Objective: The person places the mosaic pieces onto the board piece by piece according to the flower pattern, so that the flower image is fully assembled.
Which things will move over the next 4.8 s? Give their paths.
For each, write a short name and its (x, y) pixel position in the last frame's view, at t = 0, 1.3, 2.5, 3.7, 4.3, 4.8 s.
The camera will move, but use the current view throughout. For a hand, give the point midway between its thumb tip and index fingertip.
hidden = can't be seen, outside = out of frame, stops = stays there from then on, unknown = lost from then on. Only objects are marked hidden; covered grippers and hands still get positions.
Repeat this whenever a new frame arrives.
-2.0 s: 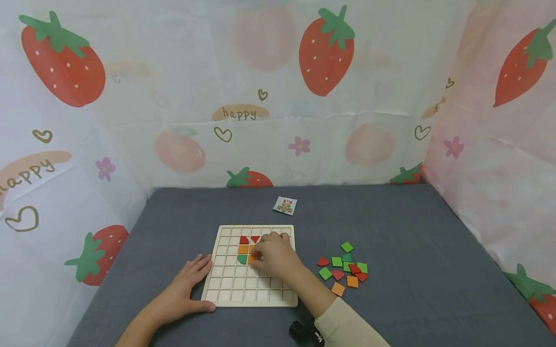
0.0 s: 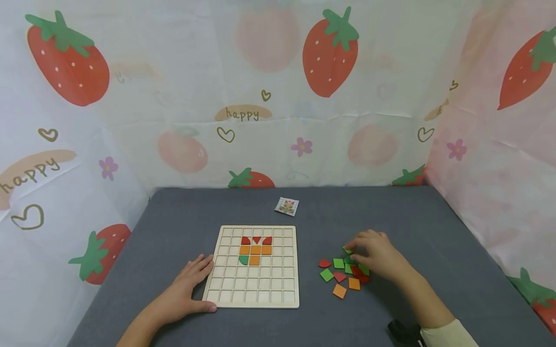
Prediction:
dark green quarter-circle tile: (348, 259) (344, 259) (342, 258) (324, 246) (292, 245) (272, 250)
right hand: (340, 250) (334, 254) (334, 255) (315, 244) (286, 243) (268, 249)

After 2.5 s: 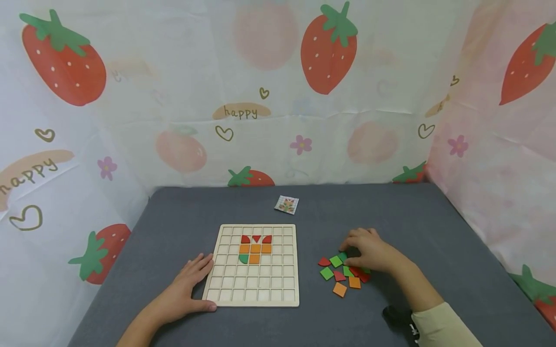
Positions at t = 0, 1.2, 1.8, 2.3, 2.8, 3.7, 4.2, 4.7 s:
dark green quarter-circle tile: (342, 256) (323, 244) (292, 244) (272, 249) (266, 255) (264, 258) stops
right hand: (334, 253) (315, 242) (286, 241) (267, 247) (261, 252) stops

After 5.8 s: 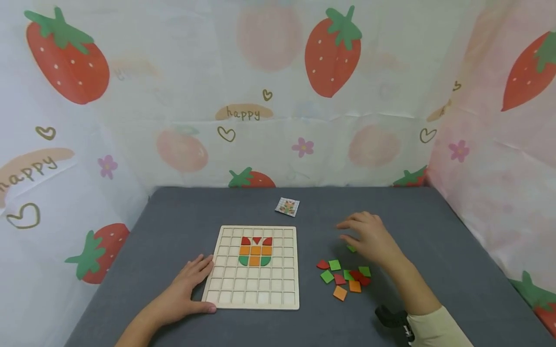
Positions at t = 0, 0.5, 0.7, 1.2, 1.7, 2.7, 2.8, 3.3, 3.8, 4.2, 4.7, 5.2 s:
light green square tile: (352, 248) (352, 248) (352, 248) (352, 246) (350, 245) (293, 243) (286, 245) (259, 259) (253, 267) (253, 271) stops
right hand: (331, 230) (340, 233) (341, 236) (341, 241) (339, 240) (287, 239) (280, 242) (255, 254) (249, 261) (249, 265) (248, 267) (251, 262)

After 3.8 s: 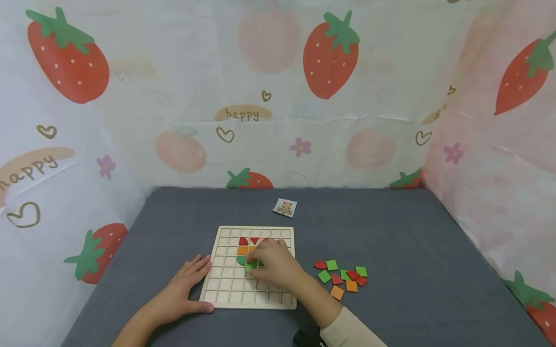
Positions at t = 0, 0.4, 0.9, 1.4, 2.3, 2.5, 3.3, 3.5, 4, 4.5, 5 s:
red quarter-circle tile: (353, 275) (353, 275) (353, 275) (353, 275) (353, 275) (353, 275) (352, 274) (352, 274) (351, 273) (336, 256) (302, 248)
right hand: (247, 261) (247, 264) (246, 267) (249, 262) (317, 244) (331, 252) (340, 270) (340, 270) (339, 270) (326, 255) (293, 245)

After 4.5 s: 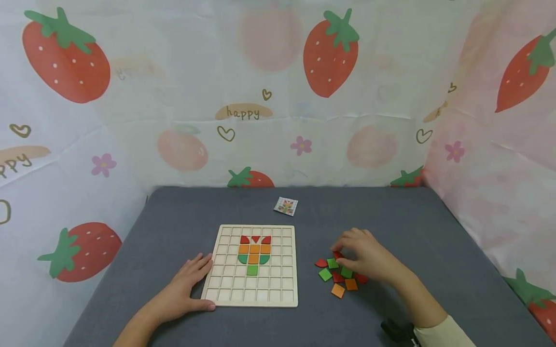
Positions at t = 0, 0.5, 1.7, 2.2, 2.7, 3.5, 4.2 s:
red quarter-circle tile: (337, 254) (303, 246) (244, 260) (241, 265) (240, 268) stops
right hand: (327, 253) (294, 244) (240, 257) (237, 262) (236, 263) (237, 257) (292, 236)

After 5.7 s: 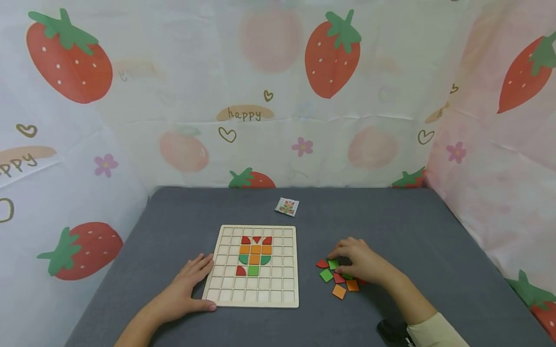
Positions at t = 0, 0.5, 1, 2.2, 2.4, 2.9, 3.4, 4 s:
light green square tile: (334, 263) (333, 259) (311, 244) (234, 260) (230, 263) (230, 266) (230, 270) (229, 271)
right hand: (323, 260) (323, 255) (303, 241) (233, 255) (228, 258) (229, 259) (229, 263) (229, 259)

